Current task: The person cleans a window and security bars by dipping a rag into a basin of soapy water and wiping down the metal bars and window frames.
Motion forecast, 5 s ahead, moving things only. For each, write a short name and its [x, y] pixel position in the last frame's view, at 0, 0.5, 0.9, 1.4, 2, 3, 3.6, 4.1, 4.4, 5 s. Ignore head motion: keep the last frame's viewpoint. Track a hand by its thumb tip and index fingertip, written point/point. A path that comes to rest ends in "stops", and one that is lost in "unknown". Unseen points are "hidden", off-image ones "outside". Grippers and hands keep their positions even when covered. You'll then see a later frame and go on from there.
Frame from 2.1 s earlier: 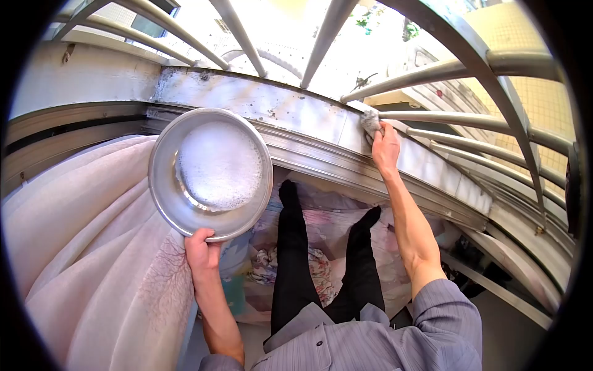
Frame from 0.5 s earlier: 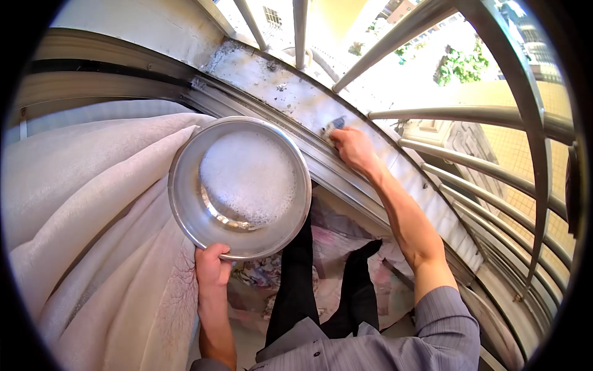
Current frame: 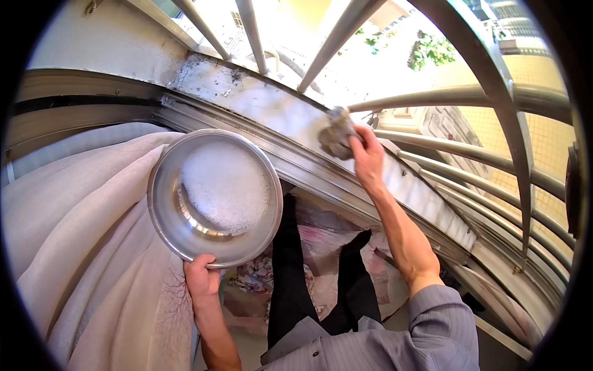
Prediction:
round steel basin: [215, 198] [219, 197] [240, 198] [280, 195] [303, 197] [334, 187] [238, 186] [230, 190] [233, 192] [239, 196]
gray-blue rag: [338, 134] [313, 109] [402, 187] [404, 175] [453, 226] [429, 207] [296, 122] [263, 104] [186, 65] [194, 77]
left hand: [211, 256]/[204, 233] [216, 256]/[209, 233] [237, 260]/[232, 235] [269, 257]/[263, 232] [292, 255]/[288, 239] [320, 245]/[316, 231] [237, 246]/[228, 225] [220, 247]/[214, 227] [217, 249]/[212, 230] [217, 260]/[221, 250]
right hand: [351, 137]/[350, 129] [310, 120]/[308, 112] [410, 192]/[412, 180] [393, 180]/[392, 178] [451, 231]/[451, 227] [431, 218]/[427, 213] [302, 136]/[297, 132] [278, 115]/[269, 103] [200, 74]/[194, 65] [207, 72]/[198, 67]

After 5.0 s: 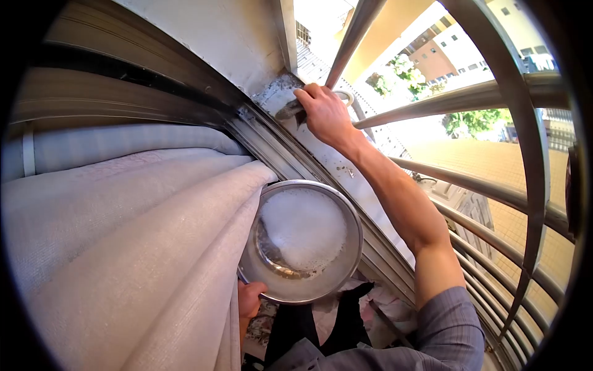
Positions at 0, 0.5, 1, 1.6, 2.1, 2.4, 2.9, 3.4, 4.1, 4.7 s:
gray-blue rag: [294, 109] [303, 127] [328, 147] [330, 115] [317, 123] [325, 153] [330, 151] [349, 171] [374, 201] [282, 103]
left hand: [257, 294]/[265, 287] [264, 286]/[265, 273] [262, 287]/[265, 277] [261, 289]/[264, 279] [258, 289]/[262, 274] [262, 285]/[263, 269] [266, 285]/[267, 269] [272, 285]/[271, 263] [274, 287]/[270, 263] [268, 288]/[266, 265]
right hand: [310, 110]/[301, 99] [314, 132]/[312, 126] [329, 148]/[321, 138] [331, 137]/[336, 127] [322, 134]/[322, 120] [333, 159]/[330, 149] [339, 153]/[329, 141] [352, 187]/[340, 176] [378, 209]/[373, 199] [293, 123]/[280, 115]

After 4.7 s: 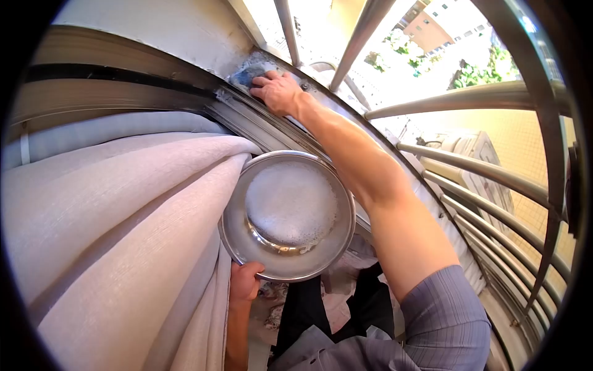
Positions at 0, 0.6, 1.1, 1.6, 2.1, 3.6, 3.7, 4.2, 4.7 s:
round steel basin: [287, 215] [292, 218] [295, 219] [309, 220] stops
gray-blue rag: [251, 76] [381, 178] [373, 160] [425, 204] [423, 205] [429, 214] stops
left hand: [261, 268]/[258, 244] [272, 270]/[268, 243] [274, 270]/[269, 243] [286, 272]/[284, 245] [280, 271]/[278, 244] [283, 271]/[279, 242] [280, 270]/[275, 241] [279, 270]/[276, 242] [283, 272]/[280, 242]
right hand: [267, 94]/[254, 90] [391, 189]/[380, 181] [383, 177]/[373, 165] [418, 221]/[422, 203] [418, 212]/[420, 205] [385, 190]/[385, 191] [400, 180]/[397, 181] [385, 193]/[388, 183] [382, 204]/[383, 193]

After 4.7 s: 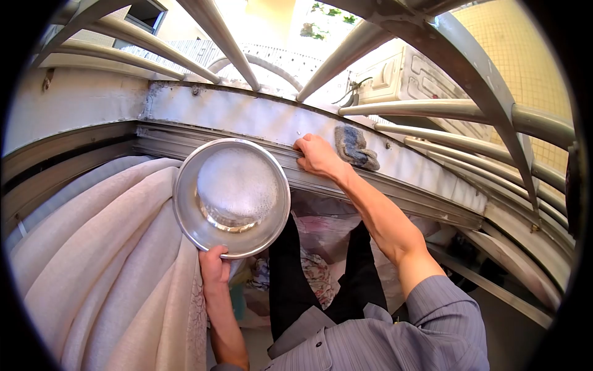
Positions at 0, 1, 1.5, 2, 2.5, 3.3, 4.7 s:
gray-blue rag: [355, 148] [352, 143] [282, 118] [336, 149] [347, 138] [302, 111] [395, 152]
right hand: [302, 157]/[299, 147] [355, 156]/[364, 141] [294, 131]/[286, 120] [352, 150]/[341, 142] [347, 148]/[353, 137] [289, 126]/[292, 118] [394, 164]/[392, 155]

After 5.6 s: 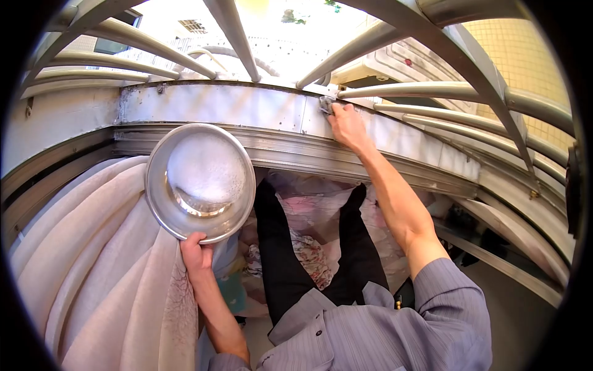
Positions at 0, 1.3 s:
round steel basin: [200, 184] [249, 165]
gray-blue rag: [328, 106] [399, 168]
left hand: [202, 235]/[194, 213] [244, 225]/[234, 200]
right hand: [329, 116]/[332, 110] [403, 170]/[412, 161]

